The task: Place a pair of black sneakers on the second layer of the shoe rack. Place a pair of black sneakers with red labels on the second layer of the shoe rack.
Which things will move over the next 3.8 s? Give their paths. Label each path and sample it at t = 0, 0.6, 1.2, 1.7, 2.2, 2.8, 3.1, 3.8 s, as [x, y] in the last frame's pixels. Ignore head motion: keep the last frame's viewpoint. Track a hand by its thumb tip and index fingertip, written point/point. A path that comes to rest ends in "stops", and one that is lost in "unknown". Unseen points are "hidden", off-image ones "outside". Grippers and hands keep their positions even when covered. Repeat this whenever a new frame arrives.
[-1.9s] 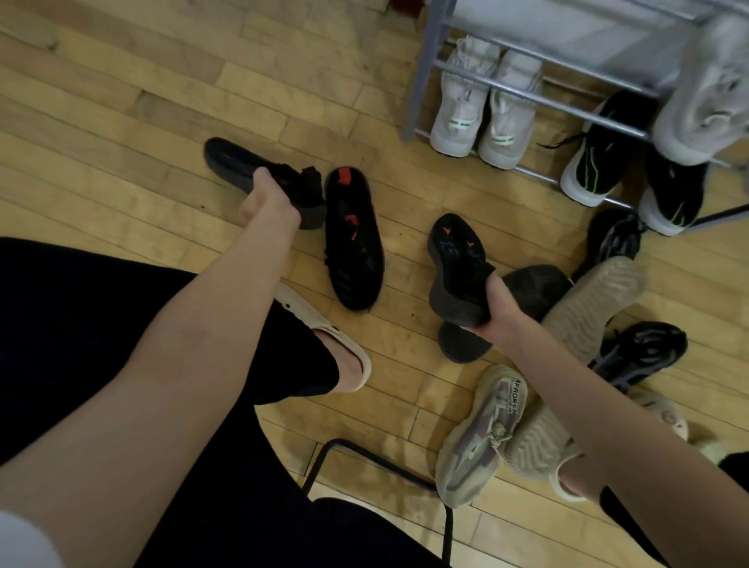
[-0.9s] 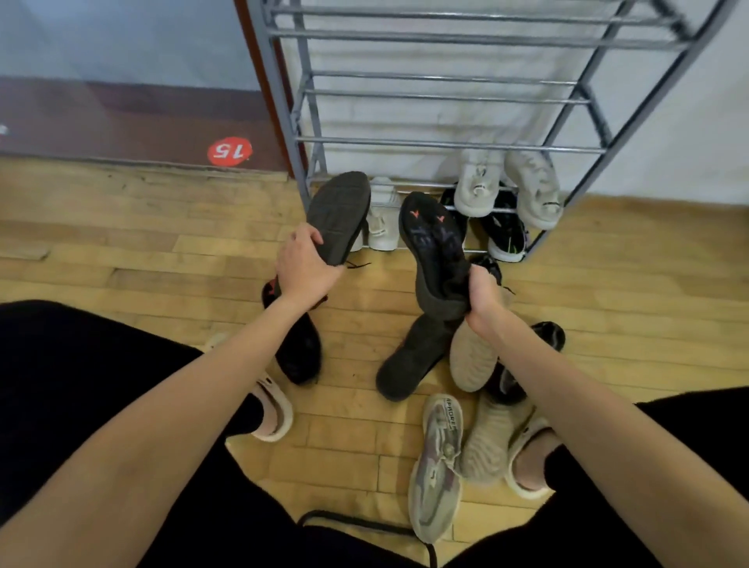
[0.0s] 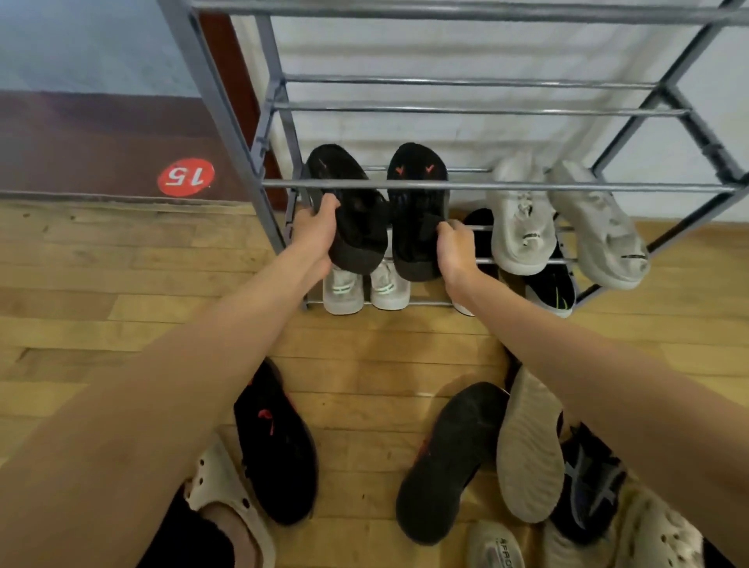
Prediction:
black sneaker with orange marks: [349, 207] [333, 193] [327, 202] stops
black sneaker with red labels: [276, 443] [276, 443] [276, 443] [276, 443] [268, 410] [346, 482] [391, 512] [384, 468]
black sneaker with red labels: [452, 460] [452, 460] [452, 460] [454, 457] [457, 464] [553, 507] outside outside
left hand: [337, 202]/[340, 208] [331, 225]/[308, 210] [353, 441]/[341, 413] [338, 471]/[267, 428] [320, 442]/[288, 436] [323, 411]/[314, 396] [400, 394]/[382, 396] [364, 390]/[404, 401]
right hand: [441, 230]/[427, 227] [400, 259]/[405, 241] [456, 473]/[469, 462] [398, 486]/[473, 460] [400, 482]/[482, 456] [525, 498]/[505, 474] [651, 548]/[581, 526] outside/[513, 553]

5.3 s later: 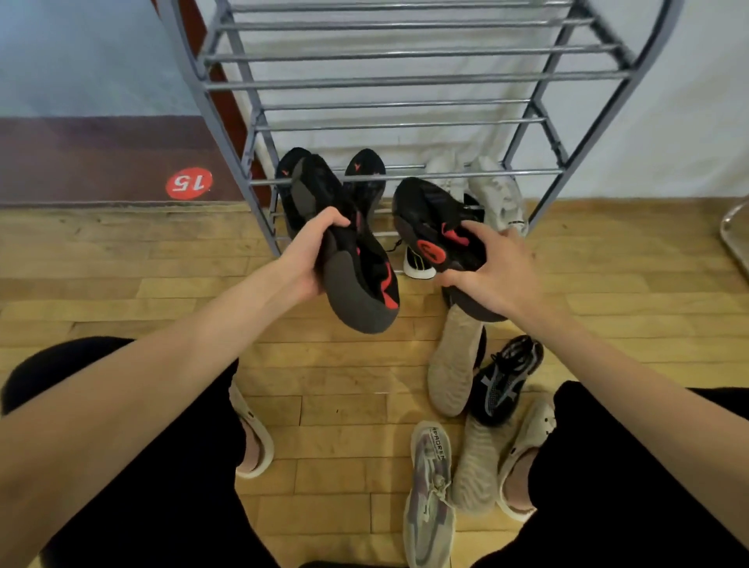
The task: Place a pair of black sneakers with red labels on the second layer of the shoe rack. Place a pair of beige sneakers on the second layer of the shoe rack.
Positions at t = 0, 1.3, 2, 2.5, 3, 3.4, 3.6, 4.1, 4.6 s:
black sneaker with red labels: [348, 246] [456, 150] hidden hidden hidden [454, 173] stops
black sneaker with red labels: [449, 246] [523, 138] hidden hidden hidden hidden hidden hidden hidden
beige sneaker with lettered tongue: [429, 495] [429, 495] [429, 495] [429, 499] [426, 462] [407, 377] [400, 369] [397, 373] [409, 406]
left hand: [351, 223]/[361, 233] [437, 160]/[443, 158] [414, 378]/[415, 367] [440, 451]/[431, 416] [438, 424]/[426, 400] [401, 352]/[376, 329] [386, 347]/[359, 332] [370, 327]/[381, 354] [402, 401]/[408, 402]
right hand: [433, 273]/[461, 220] [493, 213]/[535, 169] [467, 375]/[481, 352] [474, 425]/[480, 406] [477, 417]/[478, 407] [484, 427]/[487, 434] [472, 446]/[477, 449] [454, 468]/[496, 440] [464, 449]/[485, 446]

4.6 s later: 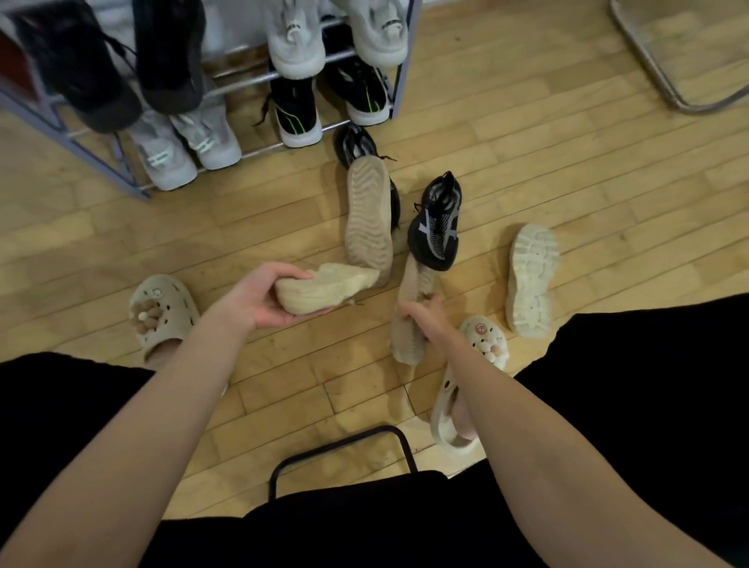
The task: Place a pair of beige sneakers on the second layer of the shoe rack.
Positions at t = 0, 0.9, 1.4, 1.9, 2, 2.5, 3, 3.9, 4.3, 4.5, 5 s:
beige sneaker with lettered tongue: [325, 288] [299, 261] [382, 247] [440, 240] [434, 239] [308, 178] [68, 94] outside outside outside outside
beige sneaker with lettered tongue: [532, 281] [532, 281] [532, 281] [547, 264] [544, 254] [412, 173] [288, 121] outside outside outside outside
tan sneaker with ribbed sole: [413, 312] [412, 278] [414, 292] stops
left hand: [312, 285]/[322, 284] [286, 318]/[286, 280] [364, 300]/[368, 262] [423, 282]/[436, 255] [422, 282]/[429, 253] [271, 164]/[308, 185] outside outside outside outside [230, 169]/[214, 144]
right hand: [396, 310]/[419, 299] [389, 316]/[439, 275] [466, 285]/[476, 277] [516, 310]/[541, 276] [505, 292]/[538, 262] [400, 152]/[404, 174] [332, 147]/[353, 144] outside outside outside [335, 145]/[323, 130]

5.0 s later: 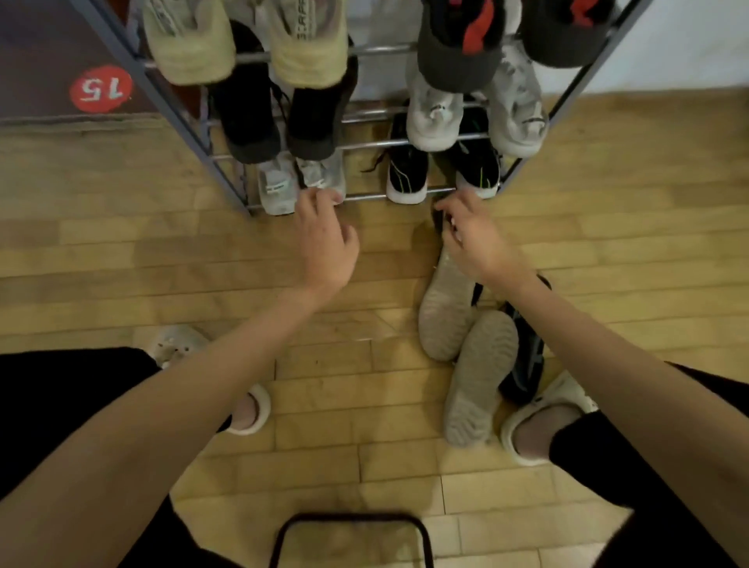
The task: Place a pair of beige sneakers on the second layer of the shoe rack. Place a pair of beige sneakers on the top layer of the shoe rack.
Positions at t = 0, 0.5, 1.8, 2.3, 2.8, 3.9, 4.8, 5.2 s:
tan sneaker with ribbed sole: [448, 302] [448, 302] [390, 315] [375, 235] [390, 107] outside outside outside
tan sneaker with ribbed sole: [480, 377] [483, 376] [464, 357] [487, 288] [591, 134] outside outside outside
left hand: [344, 225]/[338, 201] [417, 316]/[414, 302] [380, 359]/[356, 327] [373, 317]/[330, 284] [391, 218]/[403, 185] outside [485, 40]/[499, 29] [446, 251]/[452, 239]
right hand: [448, 226]/[439, 208] [477, 353]/[509, 361] [443, 356]/[508, 349] [499, 295]/[464, 296] [596, 214]/[556, 166] outside [614, 142]/[650, 98] [544, 327]/[568, 295]

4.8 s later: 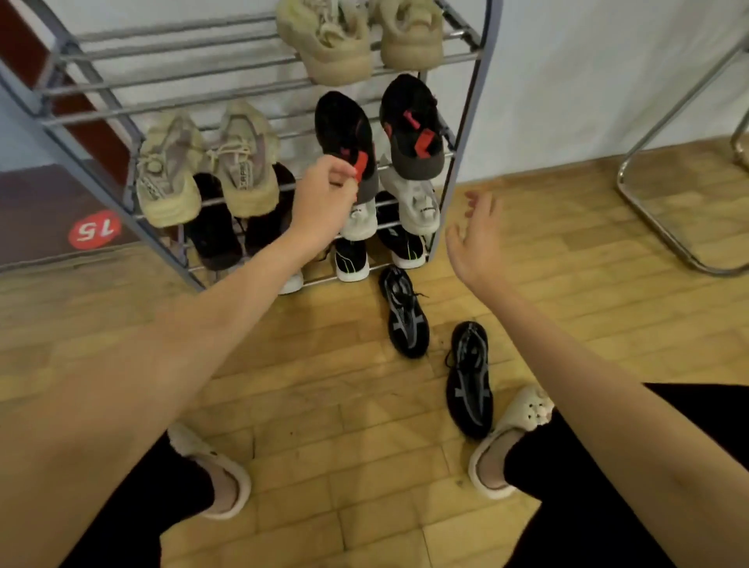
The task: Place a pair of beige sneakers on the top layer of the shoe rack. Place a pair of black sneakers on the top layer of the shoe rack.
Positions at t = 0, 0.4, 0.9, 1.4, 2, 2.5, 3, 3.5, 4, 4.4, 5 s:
black sneaker with gray stripes: [404, 312] [404, 312] [407, 312] [399, 322] [318, 389] [198, 325] [15, 109] [60, 23] [85, 50] [73, 37] [89, 55]
black sneaker with gray stripes: [469, 378] [469, 378] [467, 390] [470, 394] [425, 358] [376, 289] [257, 66] outside [192, 36] [171, 35] [175, 47]
left hand: [350, 182]/[357, 175] [380, 312]/[385, 302] [384, 300]/[420, 287] [384, 328]/[405, 301] [328, 393]/[310, 403] [191, 349]/[177, 339] [28, 130]/outside [68, 3]/[38, 36] [135, 84]/[80, 35] [120, 94]/[69, 42] [111, 90]/[20, 19]
right hand: [453, 223]/[467, 195] [477, 363]/[492, 332] [479, 362]/[448, 332] [487, 362]/[457, 337] [434, 377]/[467, 343] [360, 321]/[404, 323] [195, 65]/[318, 106] outside [175, 91]/[196, 16] [127, 71]/[180, 23] [220, 89]/[210, 38]

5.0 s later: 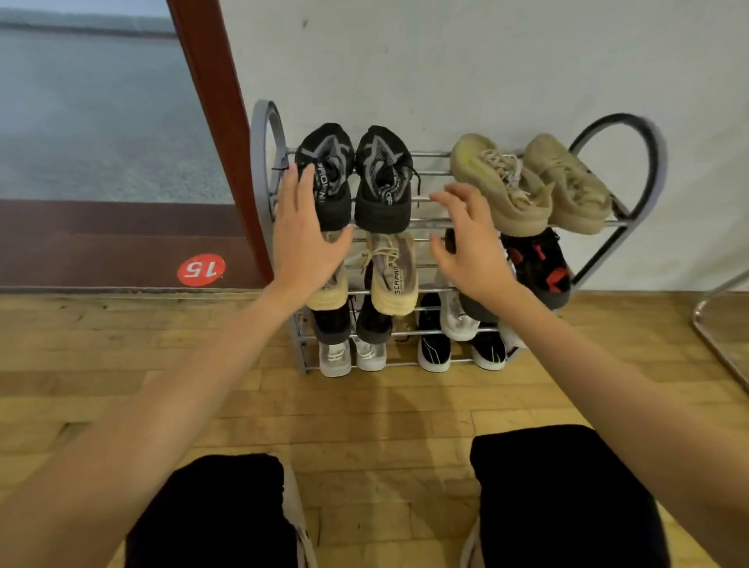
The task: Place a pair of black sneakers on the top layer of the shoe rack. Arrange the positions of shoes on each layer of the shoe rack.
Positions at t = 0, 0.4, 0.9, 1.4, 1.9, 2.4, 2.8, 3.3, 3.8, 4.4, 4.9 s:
black sneaker with red labels: [472, 299] [472, 299] [472, 299] [472, 299] [486, 266] [491, 267] [512, 261] [527, 260] [528, 253] [545, 256] [546, 256]
black sneaker with red labels: [538, 266] [538, 266] [538, 266] [538, 266] [538, 260] [558, 261] [558, 258] [471, 247] [461, 246] [485, 244] [490, 247]
tan sneaker with ribbed sole: [501, 185] [500, 185] [494, 179] [523, 178] stops
left hand: [349, 220]/[308, 166] [524, 227]/[512, 168] [541, 225]/[526, 203] [562, 221]/[550, 189] [504, 313]/[483, 280] [509, 315]/[492, 282] [524, 271]/[518, 266] [470, 262]/[461, 238] [458, 260]/[451, 235] [486, 260]/[477, 236] [488, 268]/[481, 243]
right hand: [433, 233]/[436, 196] [572, 226]/[600, 180] [601, 220]/[602, 201] [595, 245]/[614, 204] [536, 302]/[549, 273] [557, 302]/[568, 281] [561, 299]/[570, 275] [489, 296]/[511, 247] [512, 281]/[532, 262] [538, 297]/[556, 267] [542, 293]/[551, 270]

